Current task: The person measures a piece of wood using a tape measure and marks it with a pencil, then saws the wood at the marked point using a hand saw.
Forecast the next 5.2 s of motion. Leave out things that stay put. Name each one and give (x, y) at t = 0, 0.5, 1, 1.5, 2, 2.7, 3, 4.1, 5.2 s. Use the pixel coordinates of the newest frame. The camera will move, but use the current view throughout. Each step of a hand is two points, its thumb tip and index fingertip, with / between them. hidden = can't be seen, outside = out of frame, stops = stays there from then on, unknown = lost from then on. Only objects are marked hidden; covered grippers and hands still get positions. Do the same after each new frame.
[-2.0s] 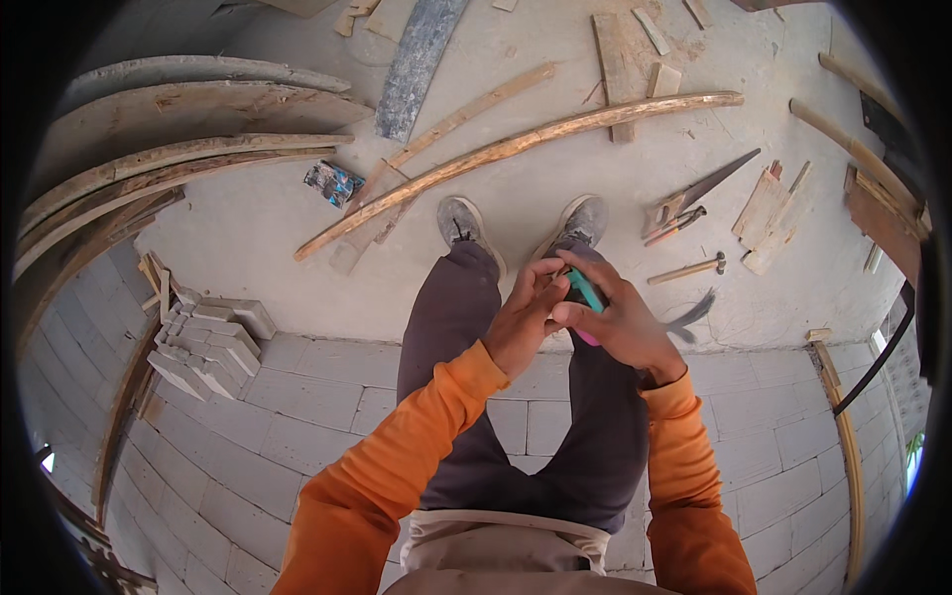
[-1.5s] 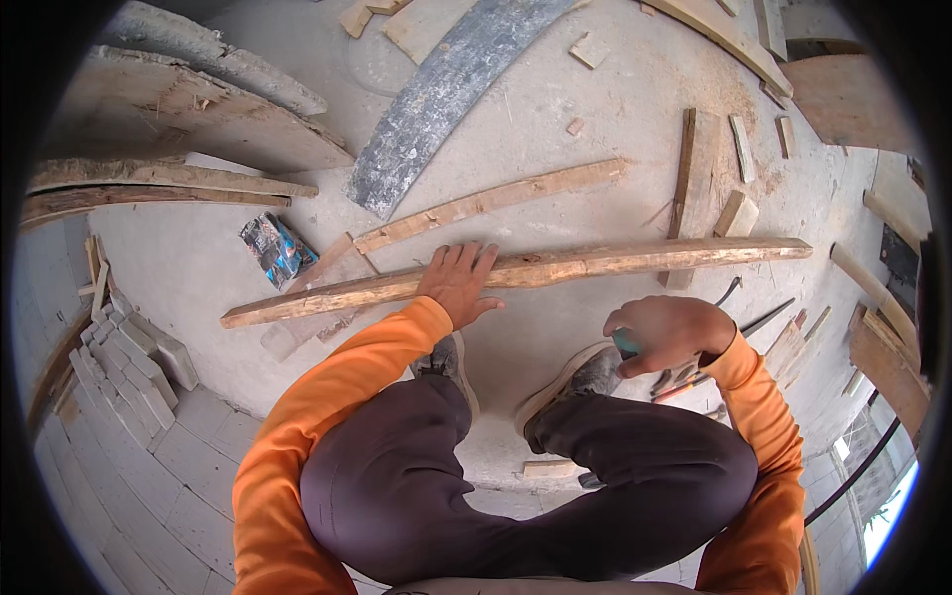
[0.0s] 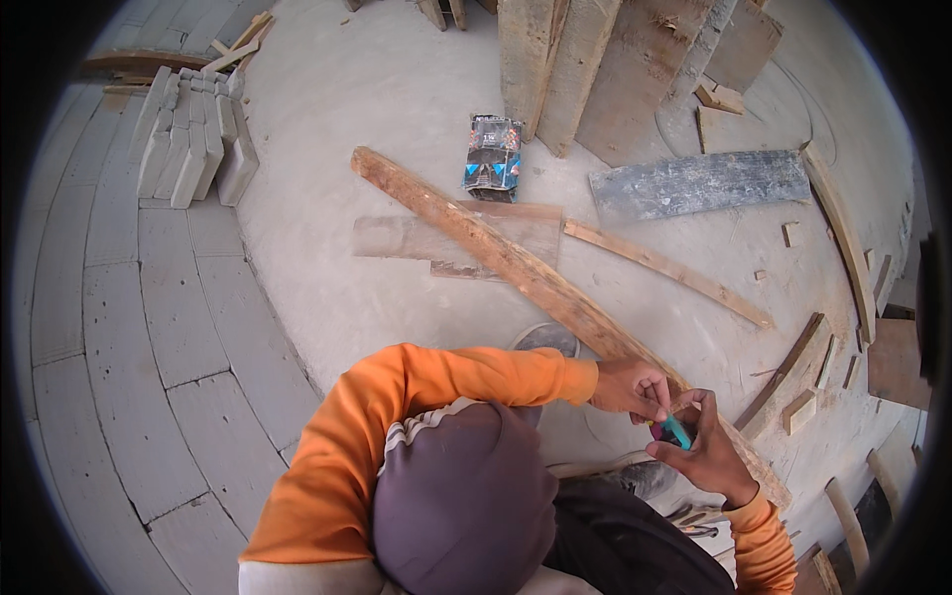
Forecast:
teal and pink tape measure: (672, 431) (725, 455) (741, 451) (686, 428) (667, 420) (657, 394) (690, 406) (736, 449) (777, 465)
long rough wooden beam: (553, 293) (553, 293) (553, 293) (553, 293) (601, 293) (629, 316) (669, 323) (737, 418) (704, 392)
left hand: (662, 419)/(659, 408) (470, 280)/(462, 269) (376, 192)/(380, 183) (355, 172)/(354, 169) (348, 156)/(344, 152) (335, 137)/(330, 133) (447, 182)/(441, 150) (580, 327)/(631, 315) (653, 380)/(694, 367)
right hand: (651, 450)/(683, 401) (713, 477)/(717, 447) (730, 461)/(731, 458) (682, 426)/(683, 419) (665, 410)/(669, 402) (665, 388)/(666, 382) (680, 403)/(682, 396) (727, 455)/(729, 442) (767, 466)/(766, 457)

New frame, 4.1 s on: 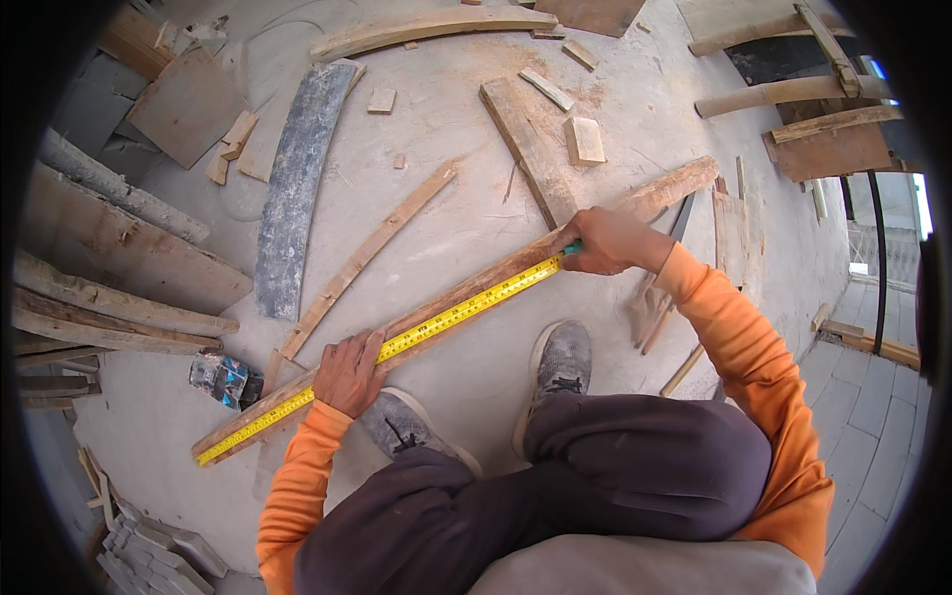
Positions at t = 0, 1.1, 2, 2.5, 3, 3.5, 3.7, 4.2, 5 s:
teal and pink tape measure: (571, 248) (620, 195) (603, 193) (590, 195) (558, 179) (562, 181) (581, 176) (585, 171) (598, 184)
long rough wooden beam: (469, 295) (475, 285) (531, 243) (529, 235) (511, 211) (505, 212) (506, 212) (514, 208) (510, 216)
left hand: (378, 376)/(377, 330) (458, 319)/(457, 274) (470, 318)/(475, 236) (534, 254)/(522, 214) (507, 239)/(487, 199) (533, 224)/(524, 177) (526, 228)/(535, 192) (526, 227)/(532, 203) (525, 228)/(532, 207)
right hand: (569, 266)/(562, 252) (620, 205)/(612, 200) (596, 199)/(600, 186) (592, 196)/(595, 185) (564, 178)/(562, 167) (564, 177)/(562, 173) (577, 173)/(575, 170) (578, 175)/(577, 167) (592, 201)/(579, 155)

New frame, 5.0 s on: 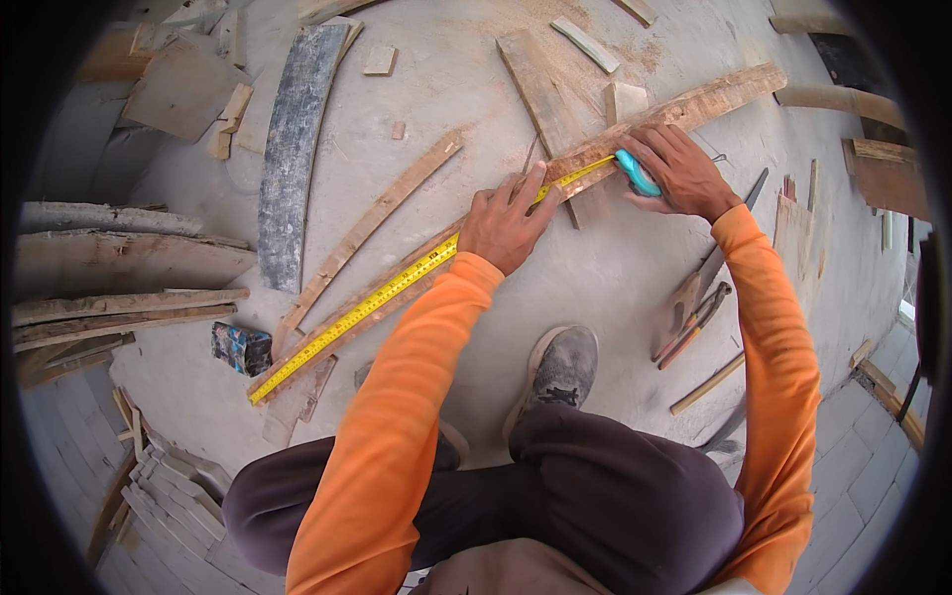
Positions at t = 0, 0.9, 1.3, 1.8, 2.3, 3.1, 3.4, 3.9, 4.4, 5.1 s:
teal and pink tape measure: (637, 173) (654, 151) (656, 144) (650, 136) (647, 131) (628, 114) (625, 112) (647, 122) (658, 128) (660, 133)
long rough wooden beam: (518, 205) (507, 216) (509, 215) (507, 217) (505, 212) (540, 176) (538, 175) (517, 191) (502, 211) (503, 217)
small thin marking pencil: hidden hidden hidden hidden hidden (762, 349) (745, 326) (704, 275) (602, 185) (585, 190)
left hand: (543, 213)/(553, 191) (549, 217)/(555, 186) (549, 218)/(556, 186) (546, 217)/(554, 186) (548, 218)/(556, 183) (527, 208)/(537, 172) (530, 209)/(537, 172) (537, 213)/(543, 183) (547, 219)/(542, 201) (527, 217)/(568, 190)
right hand: (628, 190)/(616, 134) (654, 170)/(645, 130) (653, 160)/(647, 129) (646, 154)/(648, 133) (634, 138)/(640, 110) (767, 341)/(764, 342) (726, 346)/(732, 340) (700, 272)/(698, 266) (607, 193)/(604, 176) (591, 202)/(587, 187)

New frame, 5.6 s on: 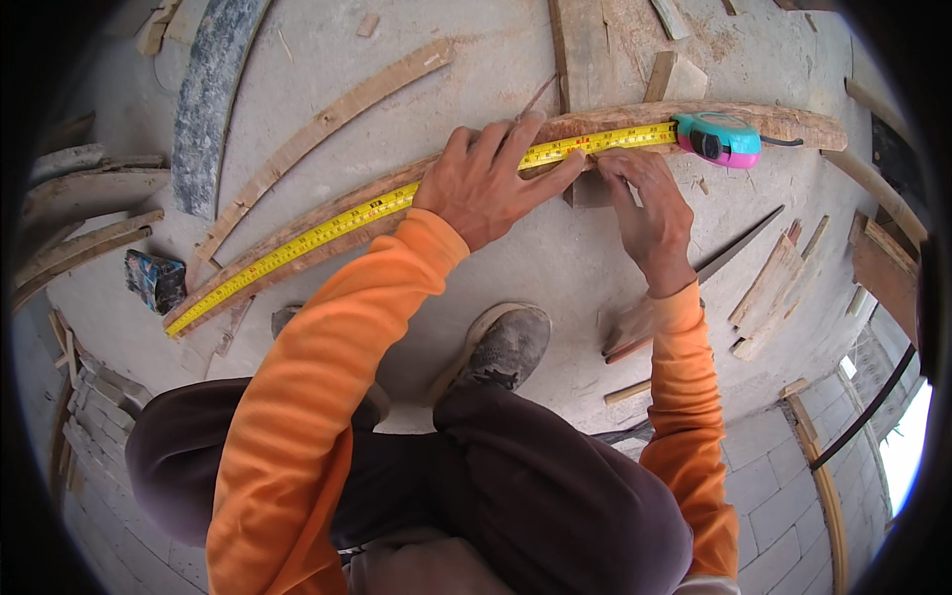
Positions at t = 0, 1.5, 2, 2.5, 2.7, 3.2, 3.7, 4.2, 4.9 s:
teal and pink tape measure: (718, 138) (720, 143) (717, 139) (717, 140) (720, 147) (717, 140) (713, 139) (700, 132) (710, 125)
long rough wooden beam: (483, 170) (483, 171) (486, 170) (487, 168) (488, 172) (489, 167) (485, 167) (496, 165) (506, 161)
small thin marking pencil: (595, 162) (611, 206) (594, 160) (592, 164) (616, 209) (592, 161) (610, 186) hidden hidden
left hand: (510, 171)/(578, 157) (522, 172)/(588, 160) (517, 171)/(581, 156) (514, 168)/(580, 153) (515, 167)/(583, 153) (518, 168)/(581, 153) (516, 170)/(580, 155) (544, 182)/(555, 139) (522, 148)/(523, 134)
right hand: (605, 178)/(607, 156) (625, 230)/(621, 208) (604, 187)/(607, 162) (603, 194)/(595, 175) (610, 218)/(612, 199) (601, 180)/(605, 163) (624, 198)/(630, 189) (737, 110)/(742, 107) (749, 99)/(757, 98)

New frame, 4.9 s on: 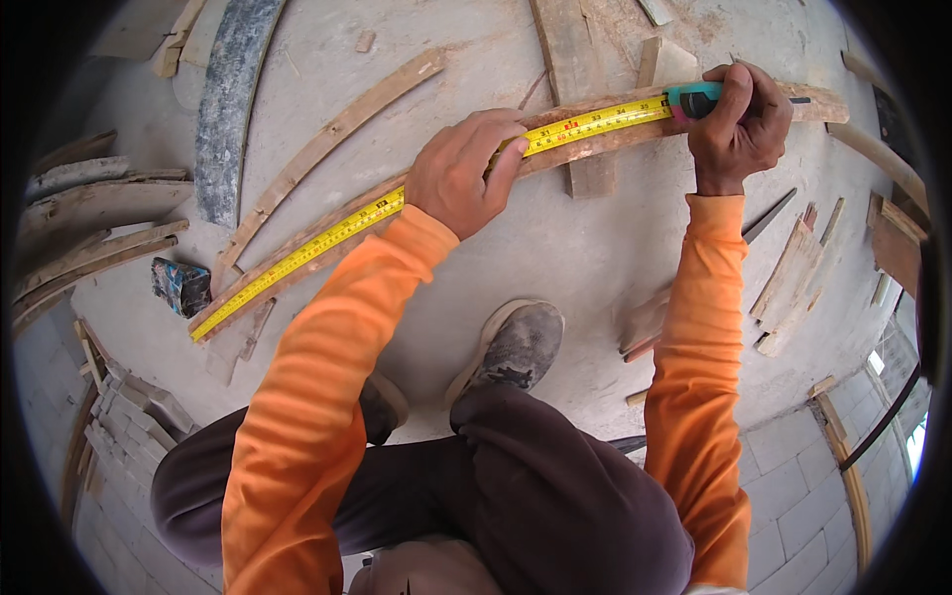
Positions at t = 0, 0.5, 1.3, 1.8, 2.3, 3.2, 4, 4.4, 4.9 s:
teal and pink tape measure: (696, 101) (696, 102) (699, 100) (694, 94) (695, 94) (701, 95) (703, 130) stops
long rough wooden beam: (503, 158) (475, 171) (405, 210) (400, 212) (413, 205) (476, 167) stops
small thin marking pencil: hidden hidden hidden hidden hidden hidden (600, 136) (611, 173) (609, 172)
left hand: (517, 144)/(517, 131) (522, 138)/(520, 134) (526, 137)/(531, 133) (517, 136)/(526, 127) (535, 127)/(532, 124) stops
right hand: (732, 71)/(741, 69) (737, 75)/(744, 73) (749, 77)/(732, 77) (750, 71)/(723, 77) (747, 73)/(735, 73) (646, 104)/(654, 95) (602, 145)/(601, 127) (590, 145)/(594, 126) (586, 146)/(590, 127)

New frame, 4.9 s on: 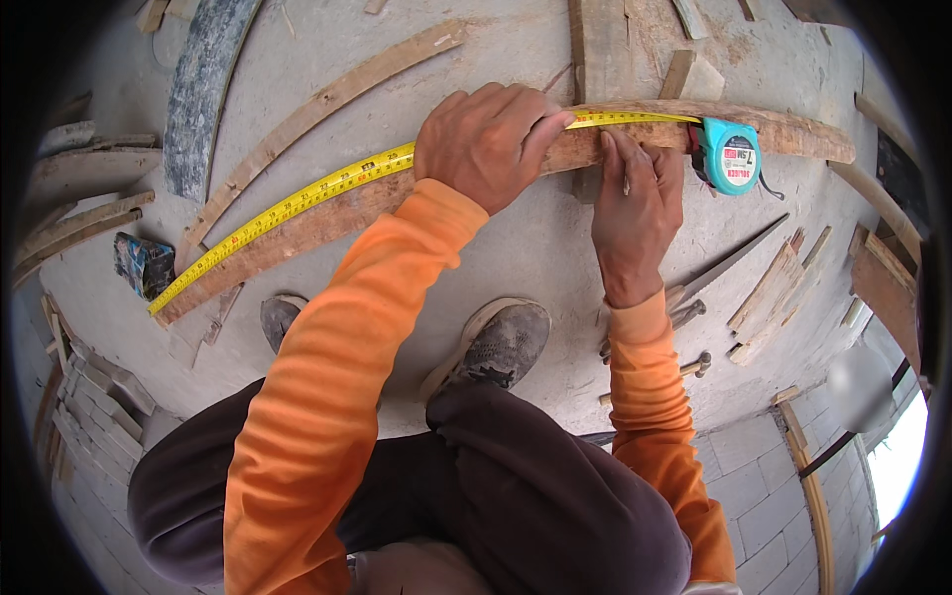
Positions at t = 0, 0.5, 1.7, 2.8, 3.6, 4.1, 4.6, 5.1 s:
teal and pink tape measure: (727, 155) (727, 155) (725, 155) (726, 153) (649, 224) (551, 258) (555, 275) (559, 281)
long rough wooden beam: (491, 155) (490, 157) (489, 156) (505, 151) (519, 159) stops
left hand: (558, 120)/(542, 119) (559, 118)/(541, 117) (563, 120)/(543, 115) (557, 116)/(536, 112) (475, 219)/(450, 216) (423, 275)/(409, 273) (422, 275)/(404, 275) (428, 287)/(403, 283)
right hand: (603, 148)/(613, 129) (616, 167)/(614, 136) (609, 146)/(612, 127) (779, 208)/(770, 191) (705, 194)/(693, 204) (586, 224)/(580, 237) (580, 311)/(623, 293) (534, 293)/(576, 239)

